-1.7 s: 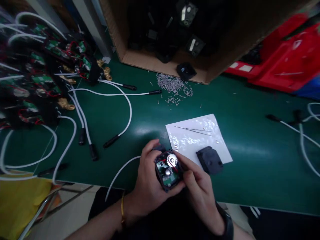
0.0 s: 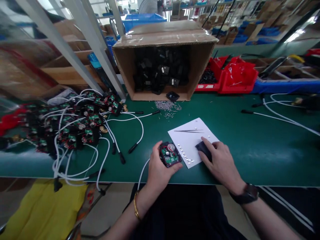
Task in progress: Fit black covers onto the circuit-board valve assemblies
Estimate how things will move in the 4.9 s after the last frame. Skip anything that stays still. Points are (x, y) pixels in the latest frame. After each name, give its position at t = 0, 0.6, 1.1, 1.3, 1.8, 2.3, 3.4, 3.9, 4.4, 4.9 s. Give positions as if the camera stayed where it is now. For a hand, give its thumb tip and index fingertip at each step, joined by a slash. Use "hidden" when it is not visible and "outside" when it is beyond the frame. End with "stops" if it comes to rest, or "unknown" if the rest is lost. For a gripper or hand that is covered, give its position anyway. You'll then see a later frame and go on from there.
circuit-board valve assembly with white cable: (170, 155) (187, 161) (184, 166) (174, 150) (163, 151) (163, 155) (198, 207) (200, 221) (197, 225) (201, 227)
black plastic cover: (204, 151) (205, 152) (192, 161) (183, 152) (171, 153) (170, 163) (197, 197) (198, 205) (196, 208) (199, 208)
left hand: (179, 165)/(162, 144) (191, 171)/(180, 144) (195, 172)/(187, 141) (186, 162)/(183, 142) (167, 156)/(161, 137) (163, 162)/(158, 145) (202, 210)/(207, 188) (194, 213)/(198, 192) (192, 216)/(195, 196) (196, 220)/(198, 196)
right hand: (202, 151)/(204, 138) (209, 141)/(197, 139) (191, 155)/(185, 143) (183, 153)/(182, 136) (168, 163)/(171, 155) (167, 170)/(169, 158) (199, 178)/(211, 206) (209, 217)/(199, 195) (204, 216)/(196, 198) (208, 216)/(200, 199)

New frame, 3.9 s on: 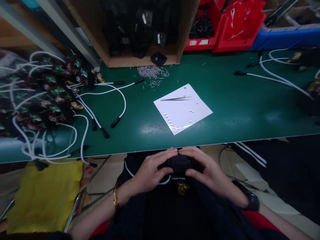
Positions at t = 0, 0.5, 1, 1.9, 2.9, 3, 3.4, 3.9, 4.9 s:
circuit-board valve assembly with white cable: (178, 176) (176, 179) (179, 180) (182, 181) (185, 182) (187, 183) (188, 181) (189, 182) (162, 127)
black plastic cover: (179, 164) (177, 166) (179, 167) (183, 167) (188, 169) (190, 169) (189, 167) (191, 169) (166, 118)
left hand: (174, 171)/(179, 154) (172, 173)/(177, 157) (176, 175)/(179, 157) (179, 175)/(181, 158) (184, 178)/(186, 160) (187, 177)/(185, 158) (188, 175)/(187, 161) (188, 176)/(186, 164) (165, 126)/(158, 110)
right hand: (186, 172)/(180, 156) (183, 171)/(178, 158) (187, 171)/(181, 159) (191, 172)/(186, 161) (197, 176)/(194, 164) (199, 175)/(196, 164) (195, 173)/(189, 156) (195, 175)/(186, 160) (172, 129)/(173, 120)

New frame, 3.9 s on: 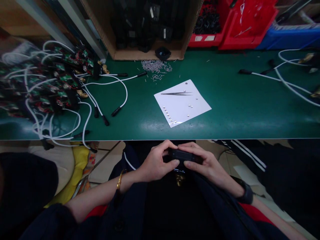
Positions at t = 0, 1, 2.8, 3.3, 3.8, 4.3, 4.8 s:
circuit-board valve assembly with white cable: (179, 167) (158, 116) hidden hidden (143, 106) (139, 111) (141, 111)
black plastic cover: (182, 156) (163, 107) (161, 33) hidden hidden hidden hidden
left hand: (179, 162)/(178, 151) (161, 115)/(156, 100) unknown
right hand: (185, 162)/(179, 149) (168, 118)/(170, 110) (158, 44)/(160, 27) (137, 32)/(140, 37) (171, 117)/(175, 121) (174, 119)/(176, 107) (173, 117)/(176, 107)

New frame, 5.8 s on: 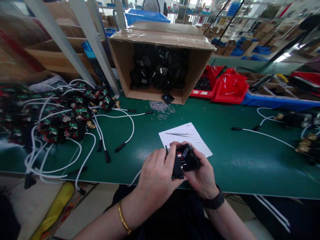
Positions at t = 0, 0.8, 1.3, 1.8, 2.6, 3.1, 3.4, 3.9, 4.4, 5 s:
circuit-board valve assembly with white cable: (178, 163) (175, 172) (175, 172) (172, 176) (182, 239) outside outside outside outside outside
black plastic cover: (190, 157) (182, 167) (181, 167) (184, 167) (180, 218) (182, 226) (185, 228) (187, 232) (187, 230) (191, 229)
left hand: (181, 176)/(175, 146) (185, 183)/(175, 148) (179, 176)/(178, 151) (179, 182)/(173, 153) (176, 226)/(178, 203) (177, 236)/(181, 209) outside/(182, 211) outside/(186, 219) outside/(185, 215) (189, 239)/(188, 217)
right hand: (194, 148)/(185, 145) (186, 158)/(178, 149) (182, 160)/(177, 147) (181, 174)/(179, 152) (188, 217)/(181, 203) (193, 229)/(181, 208) (195, 232)/(184, 211) (199, 239)/(188, 216) (197, 237)/(186, 214) (201, 235)/(192, 217)

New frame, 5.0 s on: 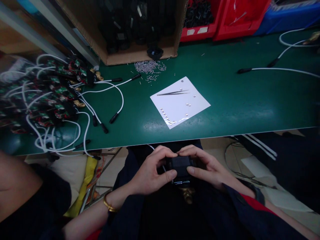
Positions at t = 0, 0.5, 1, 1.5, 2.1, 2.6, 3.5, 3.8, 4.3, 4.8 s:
circuit-board valve assembly with white cable: (181, 180) (184, 182) (188, 185) (189, 182) (188, 183) (188, 184) (187, 182) (186, 184) (186, 182) (185, 179)
black plastic cover: (180, 166) (183, 168) (188, 170) (189, 167) (189, 169) (189, 170) (188, 168) (186, 169) (186, 167) (185, 164)
left hand: (178, 173)/(179, 159) (179, 176)/(181, 158) (183, 180)/(187, 159) (184, 177)/(186, 158) (183, 176)/(186, 161) (183, 176)/(186, 161) (182, 175)/(185, 157) (181, 175)/(185, 159) (182, 171)/(185, 160) (181, 165)/(184, 160)
right hand: (189, 168)/(182, 158) (194, 174)/(185, 160) (198, 176)/(189, 161) (200, 176)/(191, 159) (199, 189)/(190, 160) (199, 185)/(190, 160) (197, 174)/(190, 158) (196, 178)/(188, 162) (193, 169)/(188, 159) (193, 166)/(187, 158)

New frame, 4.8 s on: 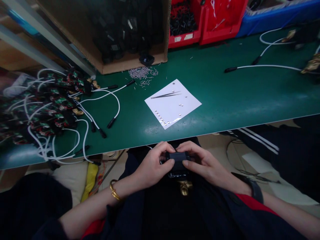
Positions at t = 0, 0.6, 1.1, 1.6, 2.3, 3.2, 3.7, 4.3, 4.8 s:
circuit-board valve assembly with white cable: (178, 174) (178, 178) (177, 179) (168, 142) (146, 108) (145, 109) (162, 166) (169, 177) (172, 167)
black plastic cover: (178, 161) (177, 165) (176, 164) (170, 129) (146, 99) (144, 100) (161, 154) (168, 165) (171, 155)
left hand: (174, 162)/(177, 156) (173, 173)/(177, 158) (173, 172)/(175, 156) (166, 134)/(164, 117) (146, 104)/(146, 93) (141, 103)/(143, 95) (156, 166)/(157, 146) (164, 175)/(166, 155) (167, 162)/(170, 147)
right hand: (185, 162)/(179, 154) (185, 170)/(177, 156) (185, 166)/(177, 154) (178, 133)/(177, 123) (151, 102)/(152, 95) (151, 98)/(148, 93) (168, 154)/(161, 144) (177, 166)/(169, 155) (177, 154)/(173, 147)

